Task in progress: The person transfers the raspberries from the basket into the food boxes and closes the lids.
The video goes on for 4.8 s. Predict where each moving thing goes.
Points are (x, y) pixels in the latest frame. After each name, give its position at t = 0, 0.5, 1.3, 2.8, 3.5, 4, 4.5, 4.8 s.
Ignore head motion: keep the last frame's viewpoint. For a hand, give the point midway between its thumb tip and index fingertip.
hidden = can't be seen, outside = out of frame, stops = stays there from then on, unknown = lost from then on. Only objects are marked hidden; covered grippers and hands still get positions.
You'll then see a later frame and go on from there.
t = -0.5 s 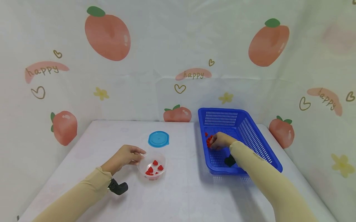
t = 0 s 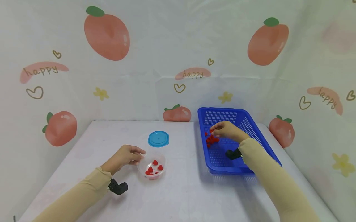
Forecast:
red raspberry: (211, 131) (211, 123) (190, 129) (163, 159) (162, 160) (162, 160) (162, 159) (155, 168)
right hand: (211, 133) (209, 124) (189, 131) (159, 162) stops

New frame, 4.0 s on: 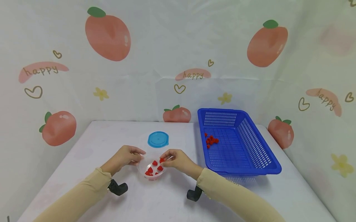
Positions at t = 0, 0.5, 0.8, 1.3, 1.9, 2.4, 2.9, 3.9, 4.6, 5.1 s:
red raspberry: (162, 160) (162, 160) (155, 168) stops
red raspberry: (216, 141) (216, 141) (216, 141) (216, 141) (216, 141) (216, 141) (216, 141) (216, 141) (216, 140) (219, 133)
right hand: (158, 163) (158, 163) (159, 163) (159, 163) (163, 155) (182, 134) (205, 116) (216, 137) (216, 143) (217, 136)

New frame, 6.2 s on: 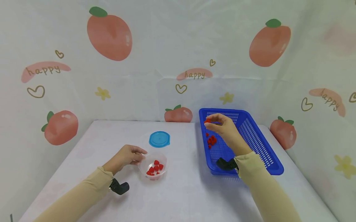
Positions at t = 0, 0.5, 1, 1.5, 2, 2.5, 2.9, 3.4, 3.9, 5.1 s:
red raspberry: (207, 121) (189, 128) (171, 147) (165, 158) (164, 159) (164, 159) (164, 159) (160, 170) stops
right hand: (204, 122) (186, 129) (168, 148) (161, 159) (161, 162) (161, 162) (161, 162) (161, 162) (162, 160) (206, 126)

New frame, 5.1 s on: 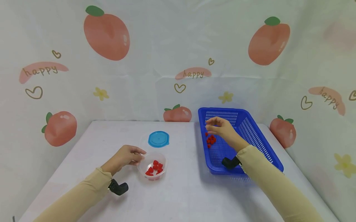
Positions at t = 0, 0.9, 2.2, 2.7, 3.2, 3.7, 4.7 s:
red raspberry: (214, 140) (214, 140) (214, 139) (214, 134) (214, 129) (211, 123) (178, 140)
right hand: (205, 126) (215, 131) (214, 140) (213, 136) (212, 129) (210, 122) (176, 141)

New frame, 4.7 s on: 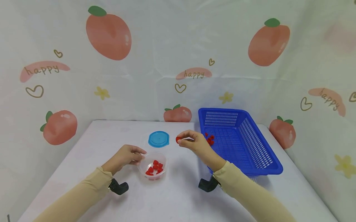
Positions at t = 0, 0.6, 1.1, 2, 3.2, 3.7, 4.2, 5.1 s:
red raspberry: (179, 139) (165, 158) (163, 161) (155, 171) stops
right hand: (176, 141) (162, 159) (160, 162) (160, 163) (194, 131) (210, 122) (213, 131) (211, 143)

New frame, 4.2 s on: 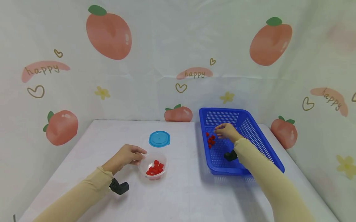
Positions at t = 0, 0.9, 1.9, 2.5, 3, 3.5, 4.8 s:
red raspberry: (213, 142) (213, 142) (214, 143) (217, 124) (207, 118) (187, 127) (165, 160)
right hand: (214, 131) (212, 143) (212, 143) (215, 124) (206, 118) (185, 128) (162, 162)

